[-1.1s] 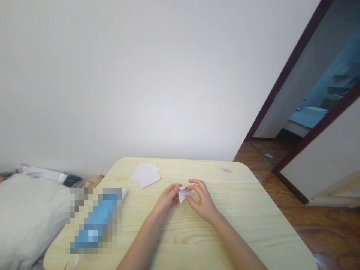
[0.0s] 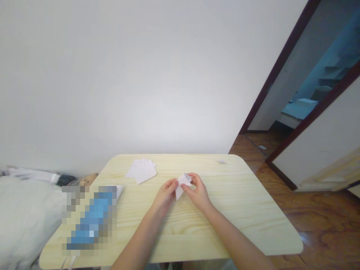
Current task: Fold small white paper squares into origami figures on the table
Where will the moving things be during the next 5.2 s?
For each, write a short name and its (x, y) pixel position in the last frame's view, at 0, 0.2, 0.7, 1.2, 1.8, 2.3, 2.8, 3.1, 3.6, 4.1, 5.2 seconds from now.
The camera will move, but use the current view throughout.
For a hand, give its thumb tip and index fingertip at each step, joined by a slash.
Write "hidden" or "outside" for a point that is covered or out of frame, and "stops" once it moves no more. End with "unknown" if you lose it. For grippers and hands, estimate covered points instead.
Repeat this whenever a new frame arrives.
left hand: (179, 181)/(181, 181) (180, 183)/(183, 181) (181, 183)/(183, 182) (185, 186)/(186, 187) (185, 188)/(185, 189) (184, 187)/(184, 189) (183, 184)/(184, 187) (180, 182)/(181, 183) (177, 180)/(177, 182) (184, 185)/(184, 188) (179, 181)/(180, 184)
right hand: (183, 185)/(187, 176) (185, 183)/(188, 176) (188, 180)/(193, 173) (188, 182)/(190, 179) (190, 181)/(189, 180) (193, 178)/(192, 179) (192, 177)/(191, 180) (190, 178)/(190, 180) (187, 180)/(188, 182) (185, 184)/(186, 184) (182, 186)/(181, 184)

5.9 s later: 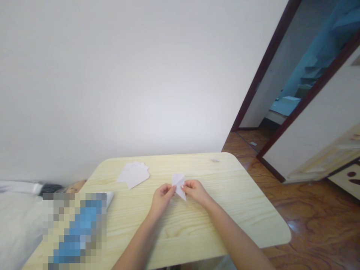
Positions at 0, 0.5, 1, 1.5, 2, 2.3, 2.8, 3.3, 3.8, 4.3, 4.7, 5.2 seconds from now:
left hand: (177, 186)/(175, 193) (177, 190)/(172, 175) (174, 186)/(174, 190) (177, 187)/(176, 189) (178, 187)/(177, 188) (177, 187)/(177, 188) (176, 187)/(177, 188) (176, 185)/(175, 183) (174, 185)/(174, 183) (176, 186)/(176, 183) stops
right hand: (179, 187)/(180, 191) (186, 184)/(185, 189) (185, 178)/(183, 182) (182, 184)/(185, 179) (182, 184)/(186, 180) (182, 184)/(186, 179) (182, 184)/(184, 181) (178, 187)/(179, 189) (177, 187)/(173, 185) (178, 186)/(174, 186) (180, 186)/(177, 186) (180, 188)/(176, 186)

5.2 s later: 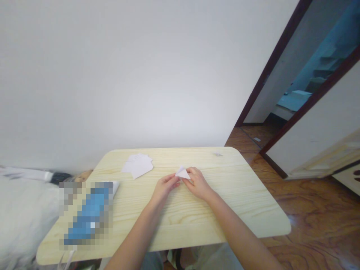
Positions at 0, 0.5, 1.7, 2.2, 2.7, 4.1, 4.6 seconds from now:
left hand: (179, 178)/(181, 175) (180, 178)/(181, 175) (182, 179)/(181, 176) (179, 176)/(179, 175) (177, 177)/(175, 168) (177, 177)/(175, 175) (177, 177)/(175, 176)

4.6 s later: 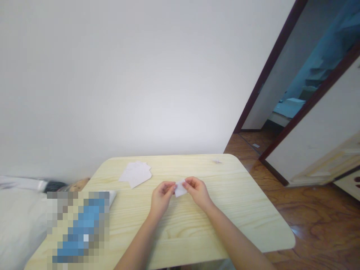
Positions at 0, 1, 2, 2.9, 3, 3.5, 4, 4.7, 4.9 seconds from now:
left hand: (176, 186)/(174, 185) (177, 187)/(178, 184) (174, 186)/(177, 183) (179, 193)/(179, 182) (179, 193)/(178, 181) (177, 193)/(174, 177) (183, 198)/(185, 192) stops

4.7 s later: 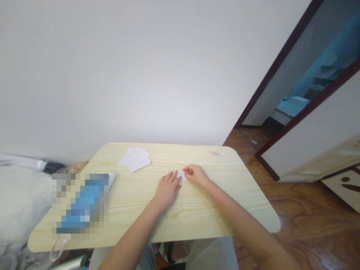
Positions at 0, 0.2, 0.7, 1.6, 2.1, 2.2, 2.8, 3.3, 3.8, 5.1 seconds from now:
right hand: (187, 174)/(183, 171) (186, 175)/(183, 175) (186, 177)/(182, 177) (187, 180)/(182, 178) (191, 179)/(185, 176) (192, 179)/(186, 176) (185, 177)/(180, 176) (185, 175)/(182, 176) (185, 176)/(182, 176) (180, 172)/(183, 172)

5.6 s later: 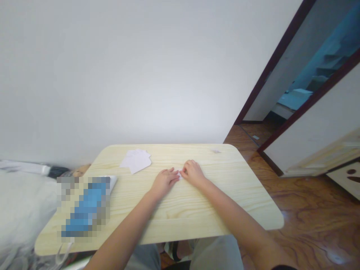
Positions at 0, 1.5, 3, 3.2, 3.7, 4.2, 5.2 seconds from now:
right hand: (181, 172)/(184, 172) (185, 168)/(184, 166) (183, 175)/(181, 168) (185, 174)/(184, 166) (186, 175)/(184, 171) stops

